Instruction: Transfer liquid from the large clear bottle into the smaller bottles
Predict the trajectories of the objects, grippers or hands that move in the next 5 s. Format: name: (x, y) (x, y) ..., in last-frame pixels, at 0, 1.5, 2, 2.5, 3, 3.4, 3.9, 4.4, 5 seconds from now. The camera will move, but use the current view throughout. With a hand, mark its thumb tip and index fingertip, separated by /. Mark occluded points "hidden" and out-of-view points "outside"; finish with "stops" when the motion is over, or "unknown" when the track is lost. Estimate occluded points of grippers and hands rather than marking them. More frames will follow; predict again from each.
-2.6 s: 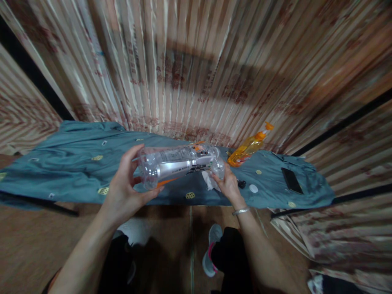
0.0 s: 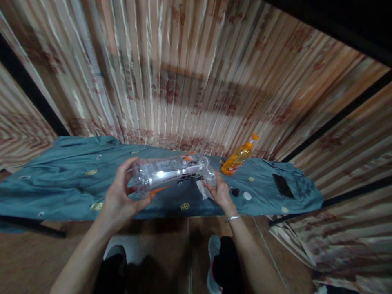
large clear plastic bottle with silver and orange label: (168, 173) (172, 174) (175, 175) (175, 174) (176, 172) stops
left hand: (155, 192)/(138, 159) (157, 193)/(142, 161) (161, 196)/(144, 162) (163, 194)/(145, 163) stops

